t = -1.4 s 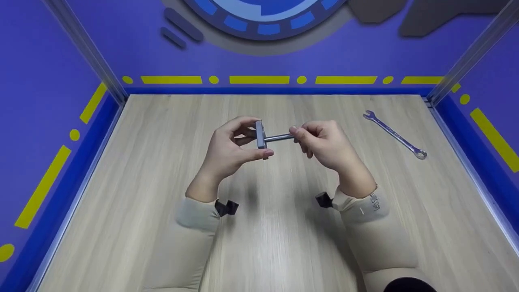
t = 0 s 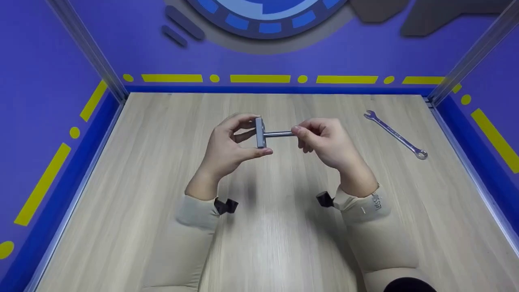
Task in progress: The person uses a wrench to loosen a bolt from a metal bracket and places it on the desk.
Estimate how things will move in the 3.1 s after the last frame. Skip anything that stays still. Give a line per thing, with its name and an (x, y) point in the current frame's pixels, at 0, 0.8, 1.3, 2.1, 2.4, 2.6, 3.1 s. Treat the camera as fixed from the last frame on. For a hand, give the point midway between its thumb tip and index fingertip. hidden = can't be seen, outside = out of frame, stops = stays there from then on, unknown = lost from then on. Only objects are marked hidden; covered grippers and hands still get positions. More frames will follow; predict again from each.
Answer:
gray square metal bracket with holes: (260, 134) (256, 130) (257, 129) (257, 134) (252, 133) (246, 133) (242, 144)
long silver hex bolt: (281, 134) (280, 132) (279, 132) (285, 133) (291, 131) (294, 133) (299, 143)
left hand: (269, 138) (264, 134) (264, 133) (261, 138) (254, 138) (246, 138) (242, 148)
right hand: (296, 137) (294, 136) (295, 137) (299, 138) (303, 138) (306, 139) (310, 148)

